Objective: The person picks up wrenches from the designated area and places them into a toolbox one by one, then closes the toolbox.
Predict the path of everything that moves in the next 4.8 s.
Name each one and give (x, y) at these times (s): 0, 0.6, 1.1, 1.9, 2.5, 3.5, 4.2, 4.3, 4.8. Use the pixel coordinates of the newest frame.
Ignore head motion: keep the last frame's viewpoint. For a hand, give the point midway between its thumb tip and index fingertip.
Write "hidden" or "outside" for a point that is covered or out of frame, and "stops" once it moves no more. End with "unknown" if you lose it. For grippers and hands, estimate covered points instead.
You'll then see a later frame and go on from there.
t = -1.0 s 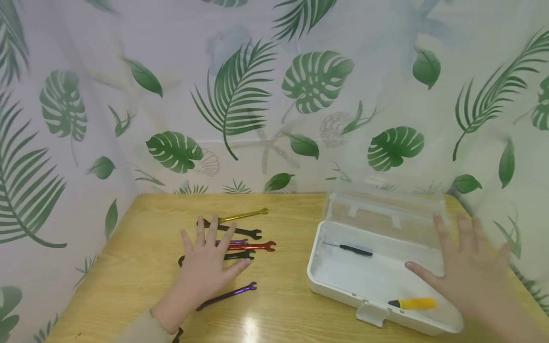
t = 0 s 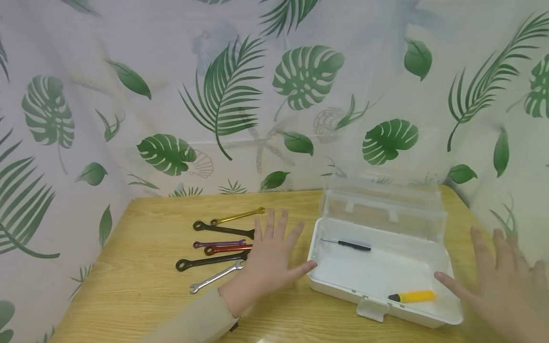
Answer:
white toolbox with clear lid: (383, 252) (383, 252) (383, 251) (367, 247) (352, 242) (341, 239) (340, 239) stops
left hand: (316, 236) (331, 241) (330, 241) (321, 245) (310, 250) (304, 253) (301, 252) (301, 252) (296, 253)
right hand: (449, 241) (432, 260) (430, 263) (416, 257) (402, 248) (394, 243) (392, 243) stops

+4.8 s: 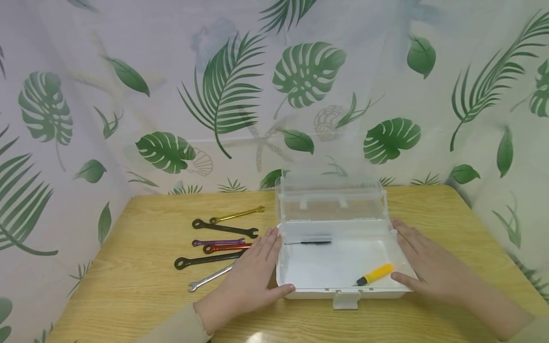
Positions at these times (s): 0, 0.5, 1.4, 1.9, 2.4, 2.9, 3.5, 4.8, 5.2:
left hand: (295, 253) (286, 242) (260, 213) (259, 208) (252, 199) (248, 200) (247, 208) stops

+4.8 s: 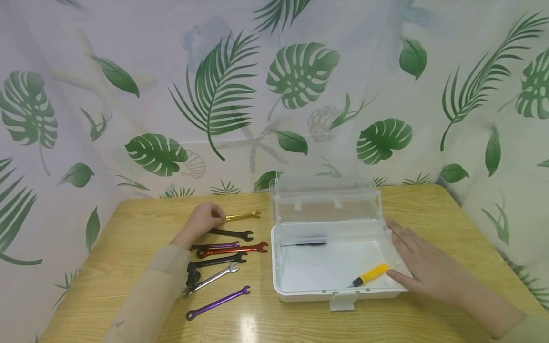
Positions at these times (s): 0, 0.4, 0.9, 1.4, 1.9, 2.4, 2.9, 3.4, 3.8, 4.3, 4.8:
gold wrench: (235, 217) (236, 216) (236, 212) (238, 208) (240, 204) (261, 203) (286, 206) (307, 211) (323, 217) (327, 228) (329, 234)
left hand: (237, 215) (239, 213) (239, 212) (239, 208) (241, 204) (259, 204) (282, 205) (301, 210) (315, 214) (320, 222) (320, 227)

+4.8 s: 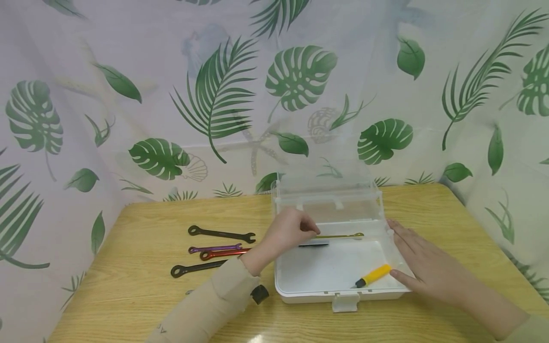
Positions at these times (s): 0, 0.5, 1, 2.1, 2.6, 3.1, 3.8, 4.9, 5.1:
left hand: (322, 228) (320, 226) (320, 224) (279, 209) (260, 208) (244, 211) (235, 217) (237, 228) (237, 229)

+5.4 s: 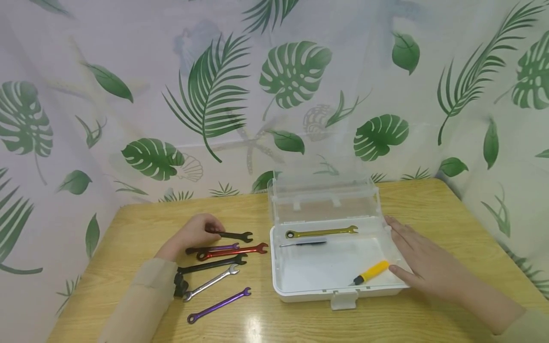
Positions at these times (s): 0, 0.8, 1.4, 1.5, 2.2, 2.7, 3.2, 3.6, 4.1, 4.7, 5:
black wrench: (222, 233) (223, 233) (224, 230) (225, 230) (234, 216) (247, 212) (276, 214) (297, 217) (318, 218) (331, 220) (332, 219)
left hand: (235, 229) (235, 229) (235, 227) (236, 226) (240, 216) (251, 211) (276, 213) (294, 215) (312, 215) (326, 216) (329, 217)

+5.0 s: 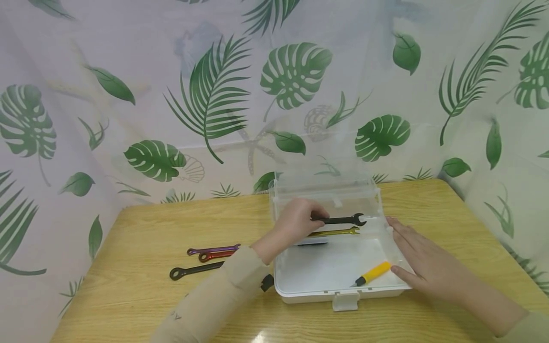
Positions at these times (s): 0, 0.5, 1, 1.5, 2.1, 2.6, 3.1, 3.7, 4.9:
left hand: (330, 217) (329, 219) (326, 217) (314, 212) (296, 210) (273, 209) (252, 216) (234, 226) (231, 240)

